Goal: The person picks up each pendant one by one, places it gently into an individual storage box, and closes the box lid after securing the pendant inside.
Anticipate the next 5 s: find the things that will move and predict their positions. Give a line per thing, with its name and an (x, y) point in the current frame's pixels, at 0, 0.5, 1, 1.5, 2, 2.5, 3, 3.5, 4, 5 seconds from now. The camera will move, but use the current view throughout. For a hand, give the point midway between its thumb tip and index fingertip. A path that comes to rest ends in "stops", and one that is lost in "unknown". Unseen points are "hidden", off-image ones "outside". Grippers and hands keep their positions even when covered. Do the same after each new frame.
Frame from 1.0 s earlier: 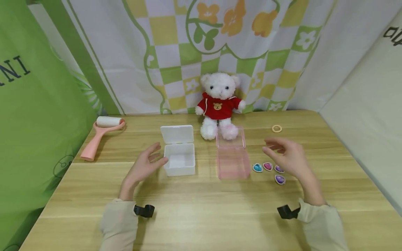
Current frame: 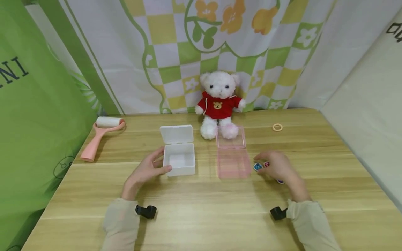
blue teardrop pendant: (258, 167) (258, 166) (258, 162) (259, 154) (247, 147) (224, 146) (201, 147) (182, 149) (171, 153) (170, 156)
right hand: (258, 165) (258, 166) (258, 161) (258, 155) (246, 149) (225, 148) (202, 149) (183, 152) (173, 154) (173, 160)

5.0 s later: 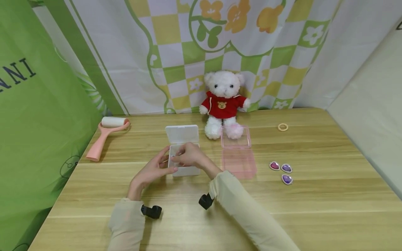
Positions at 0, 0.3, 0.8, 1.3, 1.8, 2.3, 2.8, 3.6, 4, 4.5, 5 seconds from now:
right hand: (177, 160) (178, 160) (178, 164) (177, 162) (176, 159) (193, 150) (220, 146) (261, 152) (276, 158) (288, 162) (289, 166)

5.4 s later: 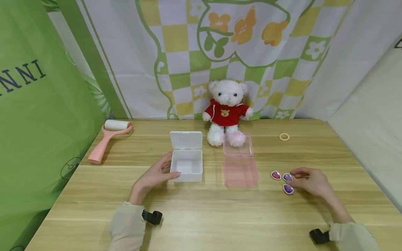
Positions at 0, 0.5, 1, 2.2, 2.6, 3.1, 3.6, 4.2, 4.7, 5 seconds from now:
purple teardrop pendant: (288, 177) (287, 176) (288, 177) (286, 170) (277, 162) (259, 155) (243, 152) (225, 151) (206, 153) (196, 154)
right hand: (289, 176) (288, 175) (287, 176) (285, 169) (277, 163) (261, 157) (245, 154) (227, 153) (207, 155) (198, 156)

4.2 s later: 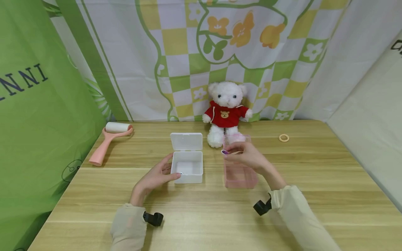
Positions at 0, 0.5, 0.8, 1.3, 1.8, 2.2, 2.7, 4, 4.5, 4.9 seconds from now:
purple teardrop pendant: (225, 152) (206, 154) (196, 155) (185, 157) (179, 162) (178, 165) (177, 165) (180, 169) stops
right hand: (226, 154) (207, 156) (198, 157) (188, 160) (182, 164) (182, 167) (181, 168) (180, 158) (208, 153) (234, 154)

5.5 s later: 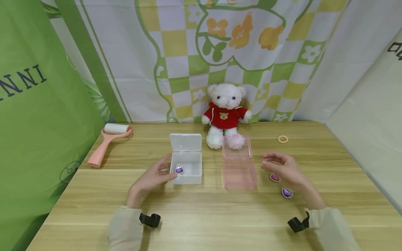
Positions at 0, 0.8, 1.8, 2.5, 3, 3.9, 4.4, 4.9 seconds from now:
pink teardrop pendant: (275, 177) (275, 177) (275, 177) (275, 176) (273, 175) (260, 160) (248, 157) (234, 162)
left hand: (177, 162) (224, 167) (232, 170) stops
right hand: (264, 160) (279, 166) (278, 173) (275, 177) (273, 175) (261, 161) (250, 159) (236, 164)

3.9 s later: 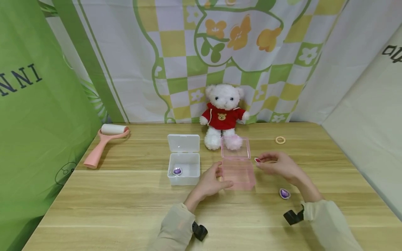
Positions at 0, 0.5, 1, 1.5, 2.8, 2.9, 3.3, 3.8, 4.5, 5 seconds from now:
pink teardrop pendant: (258, 160) (246, 157) (232, 162) (229, 169) (226, 177) stops
right hand: (259, 162) (248, 160) (235, 165) (231, 173) (231, 176) (230, 176) (231, 166) (250, 161) (276, 173) (285, 183)

